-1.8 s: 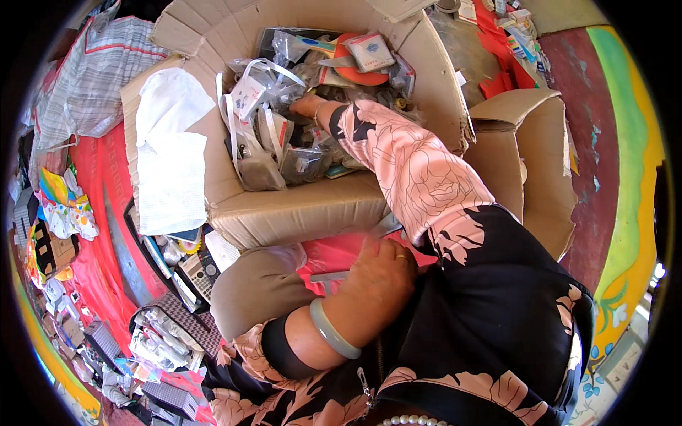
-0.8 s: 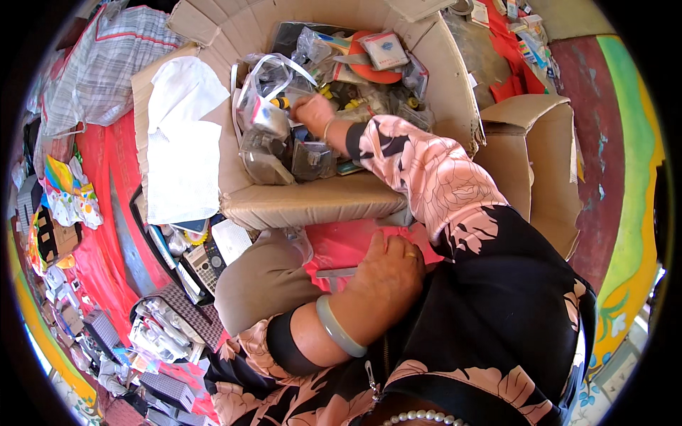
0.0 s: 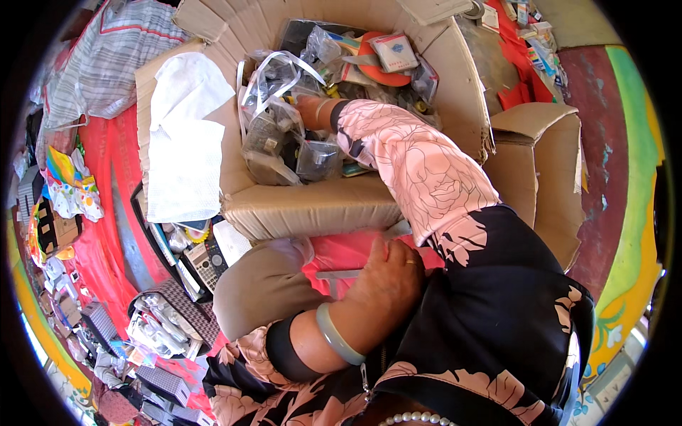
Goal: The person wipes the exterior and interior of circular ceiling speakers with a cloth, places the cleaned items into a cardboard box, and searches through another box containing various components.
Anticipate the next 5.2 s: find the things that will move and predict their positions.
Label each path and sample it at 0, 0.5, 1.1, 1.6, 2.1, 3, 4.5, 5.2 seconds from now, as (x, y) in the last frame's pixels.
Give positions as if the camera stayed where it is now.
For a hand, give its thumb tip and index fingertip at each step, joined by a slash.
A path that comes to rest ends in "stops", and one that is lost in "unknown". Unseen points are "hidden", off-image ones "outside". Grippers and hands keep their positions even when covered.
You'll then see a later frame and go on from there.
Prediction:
round white ceiling speaker: hidden hidden (308, 76) (316, 89) (360, 101) (441, 88) (380, 155) (188, 149)
left hand: (399, 281)/(409, 253) (402, 280)/(408, 254) (416, 282)/(409, 262) (413, 282)/(409, 268) (411, 278)/(410, 264) (372, 185)/(359, 175) (274, 238)/(300, 132) (125, 285)/(117, 157)
right hand: (303, 123)/(296, 120) (313, 121)/(312, 118) (327, 111)/(326, 107) (356, 115)/(351, 112) (396, 127)/(390, 121) (492, 72)/(486, 67) (482, 111)/(456, 95) (442, 180)/(437, 167)

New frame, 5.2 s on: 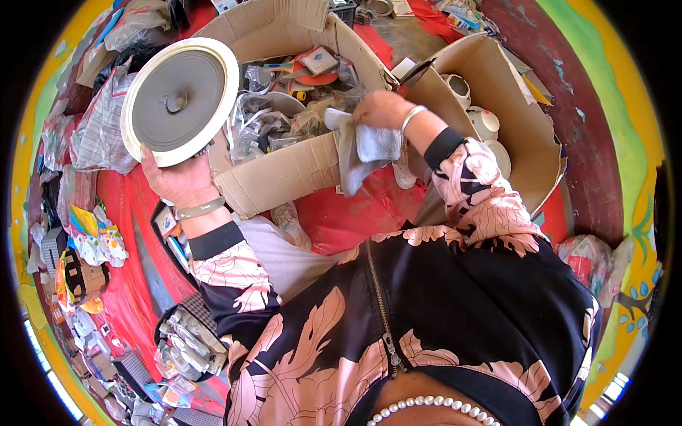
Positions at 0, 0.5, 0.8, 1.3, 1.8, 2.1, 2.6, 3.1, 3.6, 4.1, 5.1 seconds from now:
round white ceiling speaker: (179, 101) (242, 85) (293, 83) (279, 87) (292, 83) (290, 87) (266, 81) (268, 80) (261, 75) (250, 78) (231, 75)
grey wiping cloth: (362, 146) (338, 28) (305, 52) (272, 45) (316, 41) (285, 43) (459, 26) (281, 45) (306, 31) (363, 7) (328, 62)
left hand: (144, 148)/(150, 117) (200, 122)/(212, 95) (263, 112)/(267, 86) (245, 116)/(251, 92) (250, 112)/(262, 87) (243, 116)/(260, 90) (225, 109)/(235, 88) (254, 108)/(245, 84) (231, 106)/(232, 87) (221, 107)/(224, 89) (221, 111)/(213, 92)
right hand: (361, 121)/(357, 116) (388, 10)/(387, 0) (301, 42)/(301, 27) (287, 66)/(269, 61) (320, 14)/(316, 5) (258, 86)/(240, 85) (394, 6)/(394, 0) (266, 72)/(253, 66) (337, 12)/outside (338, 22)/(326, 9) (301, 25)/(297, 30)

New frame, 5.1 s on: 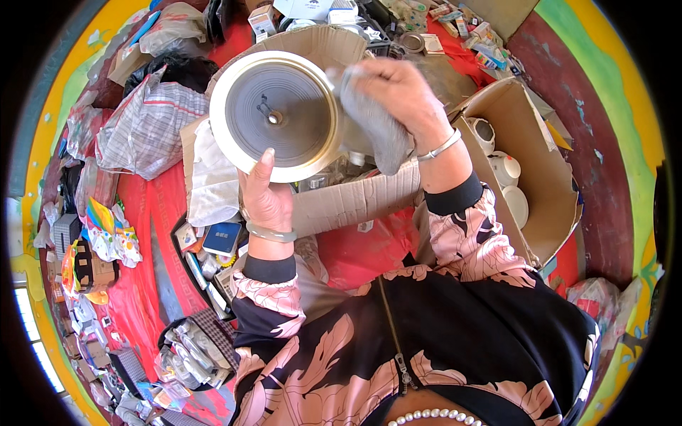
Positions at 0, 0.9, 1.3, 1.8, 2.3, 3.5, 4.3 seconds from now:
round white ceiling speaker: (275, 116) (297, 113) (264, 117) (302, 123) (332, 149) (340, 132) (312, 127)
grey wiping cloth: (373, 119) (322, 123) (370, 137) (341, 110) (324, 90) (297, 104) (405, 65)
left hand: (264, 153)/(255, 128) (298, 159)/(275, 124) (245, 154)/(242, 129) (284, 167)/(271, 133) (311, 173)/(302, 135) (296, 163)/(288, 135) (271, 147)/(279, 126)
right hand: (348, 76)/(343, 78) (303, 109)/(306, 75) (371, 100)/(352, 81) (343, 85)/(344, 69) (320, 121)/(301, 115) (281, 155)/(255, 137) (416, 48)/(411, 38)

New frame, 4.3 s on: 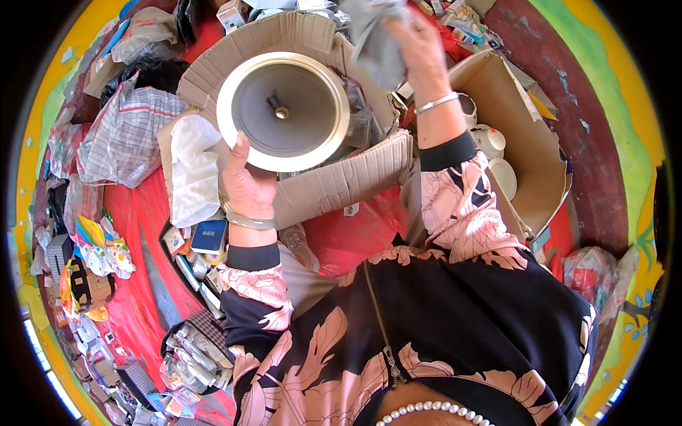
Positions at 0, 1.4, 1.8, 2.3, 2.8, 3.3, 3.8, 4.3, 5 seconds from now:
round white ceiling speaker: (282, 112) (244, 116) (256, 114) (305, 136) (287, 95) (265, 105) (291, 115) (310, 127) (297, 119)
grey wiping cloth: (375, 40) (394, 52) (315, 86) (354, 96) (352, 97) (329, 112) (335, 77) (284, 74) (315, 73)
left hand: (241, 136)/(249, 114) (180, 154)/(199, 122) (199, 149)/(217, 121) (235, 142)/(262, 123) (223, 162)/(250, 104) (263, 137)/(251, 112) (283, 154)/(273, 126) (298, 160)/(281, 125) (274, 139)/(272, 116)
right hand: (386, 22)/(380, 13) (400, 40)/(399, 28) (313, 100)/(317, 62) (339, 90)/(324, 59) (343, 74)/(347, 59) (326, 89)/(331, 74) (329, 64)/(339, 44) (297, 109)/(258, 82) (319, 57)/(325, 46)

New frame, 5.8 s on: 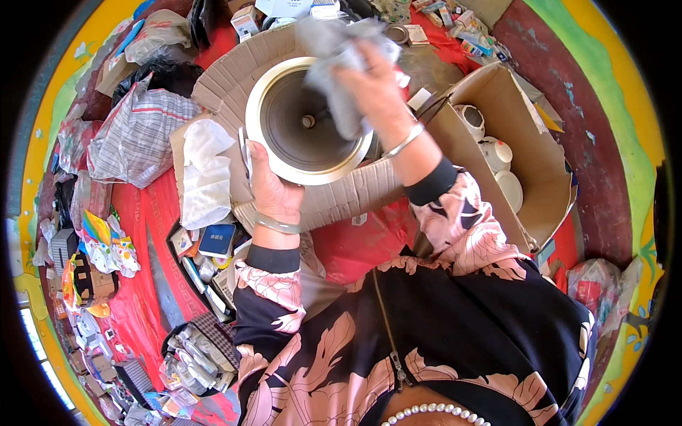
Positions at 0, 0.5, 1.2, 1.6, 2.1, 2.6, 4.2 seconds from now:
round white ceiling speaker: (308, 121) (272, 122) (304, 124) (303, 131) (280, 120) (268, 116) (330, 94)
grey wiping cloth: (341, 69) (366, 132) (335, 84) (306, 93) (322, 108) (297, 139) (356, 127)
left hand: (253, 142)/(275, 116) (212, 149)/(232, 118) (259, 138)/(277, 116) (245, 139)/(267, 117) (237, 144)/(250, 121) (222, 149)/(247, 119) (214, 141)/(220, 126)
right hand: (335, 69)/(337, 47) (368, 132)/(360, 130) (298, 123)/(282, 99) (301, 136)/(272, 132) (320, 116)/(318, 102) (302, 105)/(292, 81) (362, 82)/(358, 82)

